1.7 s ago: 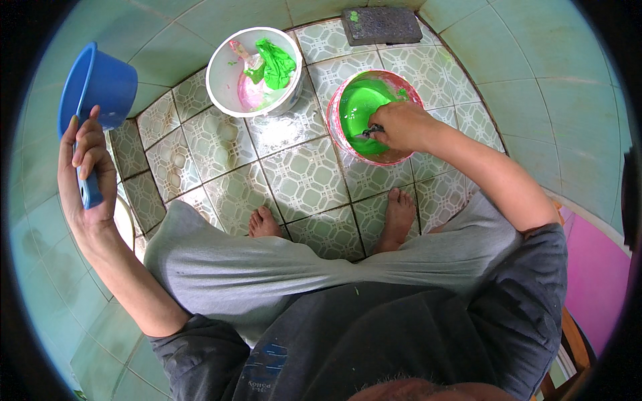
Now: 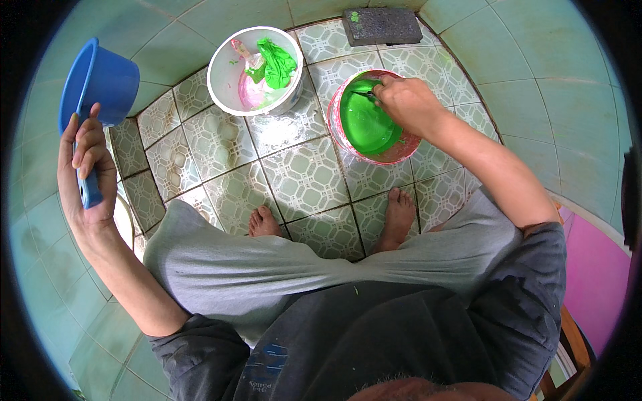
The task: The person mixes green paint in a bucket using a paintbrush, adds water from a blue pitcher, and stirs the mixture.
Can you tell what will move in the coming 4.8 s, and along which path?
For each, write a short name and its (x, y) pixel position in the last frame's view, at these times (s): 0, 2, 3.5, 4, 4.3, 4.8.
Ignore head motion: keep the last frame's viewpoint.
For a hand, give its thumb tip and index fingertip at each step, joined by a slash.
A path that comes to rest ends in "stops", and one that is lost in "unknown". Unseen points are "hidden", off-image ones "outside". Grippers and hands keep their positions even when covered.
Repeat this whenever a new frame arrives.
paintbrush with dark handle: (369, 95) (363, 105) (376, 108) (368, 100) (360, 123) (363, 111)
right hand: (384, 101)/(387, 95) (369, 111)/(375, 104) (384, 114)/(392, 107) (376, 108)/(384, 105) (365, 131)/(369, 121) (372, 116)/(377, 107)

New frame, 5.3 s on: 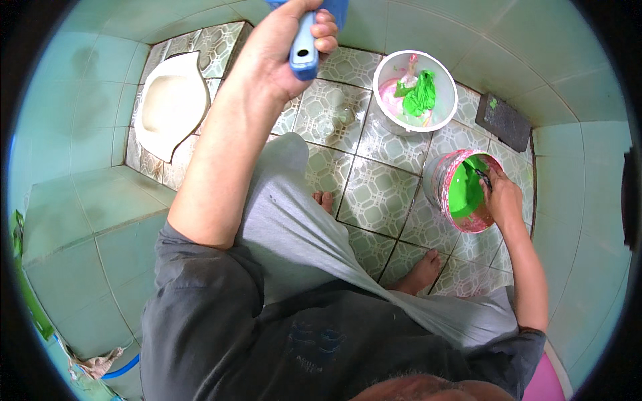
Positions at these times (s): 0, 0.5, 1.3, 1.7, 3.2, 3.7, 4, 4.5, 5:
blue plastic water dipper: (311, 12) (313, 10) outside outside outside outside outside outside outside
paintbrush with dark handle: (480, 173) (457, 199) (476, 172) (475, 196) (449, 179) (467, 173) (471, 175) (457, 197) (480, 180)
left hand: outside/(322, 8) outside/(333, 7) outside/(322, 5) outside/(325, 5) (304, 1)/(309, 11) (310, 1)/(316, 13) (311, 0)/(316, 11) (321, 5)/(327, 14) outside/(325, 9)
right hand: (484, 182)/(490, 173) (463, 205)/(466, 199) (481, 184)/(487, 182) (476, 203)/(483, 202) (445, 187)/(448, 172) (467, 175)/(477, 171) (470, 170)/(478, 168) (456, 200)/(456, 186) (480, 185)/(486, 186)

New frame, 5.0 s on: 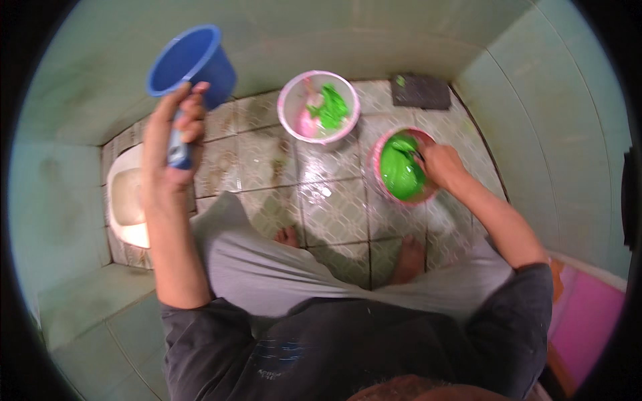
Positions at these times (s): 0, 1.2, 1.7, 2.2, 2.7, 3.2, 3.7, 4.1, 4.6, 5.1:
blue plastic water dipper: (192, 74) (198, 72) (202, 71) (205, 70) (206, 70) (206, 71) (208, 69) stops
paintbrush with dark handle: (415, 155) (412, 162) (401, 159) (393, 175) (411, 153) (407, 185) (412, 160) (422, 149) (418, 152) (403, 170)
right hand: (417, 159)/(424, 157) (418, 168)/(427, 164) (406, 166)/(415, 164) (397, 180)/(404, 176) (426, 163)/(426, 160) (415, 189)/(417, 183) (418, 165)/(427, 163) (430, 154)/(436, 148) (420, 158)/(429, 157) (410, 175)/(413, 167)

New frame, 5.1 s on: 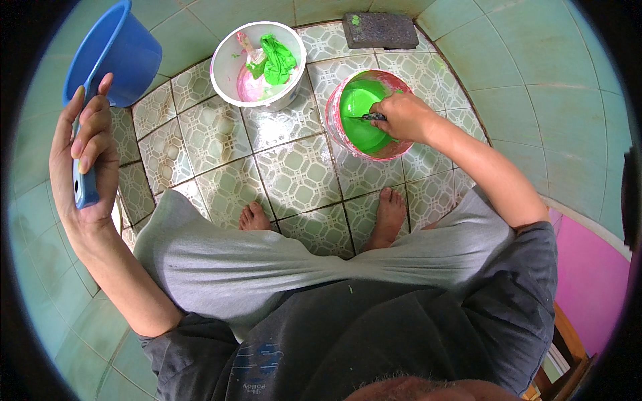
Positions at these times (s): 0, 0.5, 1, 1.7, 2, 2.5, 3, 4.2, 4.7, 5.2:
paintbrush with dark handle: (367, 117) (369, 125) (368, 95) (359, 125) (364, 99) (384, 114) (366, 105) (362, 106) stops
right hand: (377, 123)/(379, 113) (377, 128)/(384, 121) (375, 102)/(384, 99) (365, 127)/(369, 120) (372, 103)/(378, 96) (390, 119)/(398, 111) (380, 110)/(385, 105) (371, 113)/(379, 108) (370, 110)/(378, 105) (365, 105)/(371, 98)

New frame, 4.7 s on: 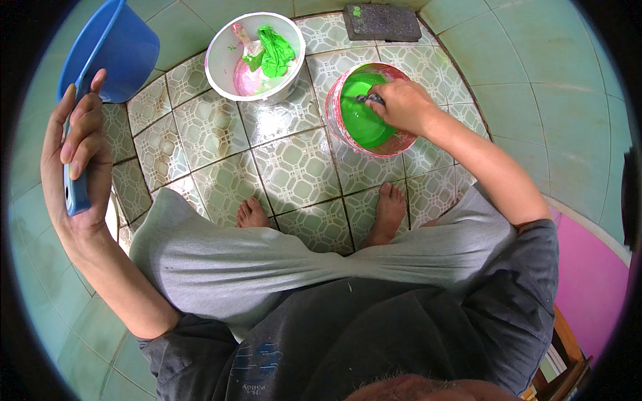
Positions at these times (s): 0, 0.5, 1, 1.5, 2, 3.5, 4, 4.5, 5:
blue plastic water dipper: (106, 58) (106, 58) (105, 60) (107, 58) (103, 66) (188, 164) stops
paintbrush with dark handle: (364, 99) (362, 96) (388, 109) (363, 120) (381, 94) (383, 97) (377, 103) (400, 89) (404, 94)
left hand: (70, 97)/(101, 72) (69, 98)/(100, 72) (70, 95)/(101, 72) (70, 95)/(101, 72) (71, 92)/(106, 69) (250, 199)/(245, 202) (252, 199)/(245, 201) (116, 151)/(127, 152) (252, 54)/(247, 60)
right hand: (374, 105)/(382, 100) (369, 99)/(374, 92) (392, 112)/(402, 108) (372, 123)/(375, 115) (387, 97)/(398, 90) (392, 102)/(398, 95) (384, 107)/(393, 100) (422, 76)/(426, 70) (421, 86)/(430, 79)

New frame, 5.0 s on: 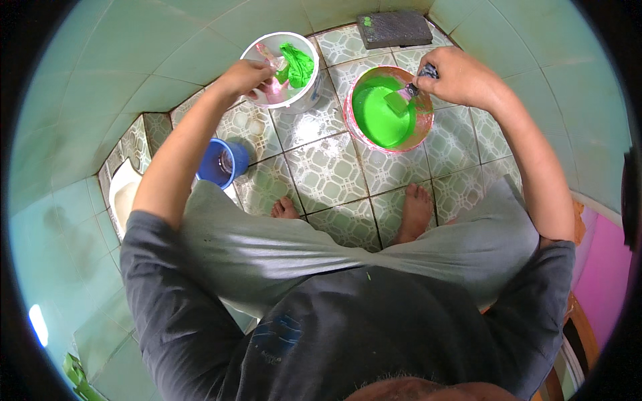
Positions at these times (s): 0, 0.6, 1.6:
left hand: (276, 69)/(273, 75) (300, 62)/(295, 72) (279, 52)/(271, 55)
right hand: (420, 82)/(431, 75) (416, 97)/(424, 91) (417, 97)/(417, 88)

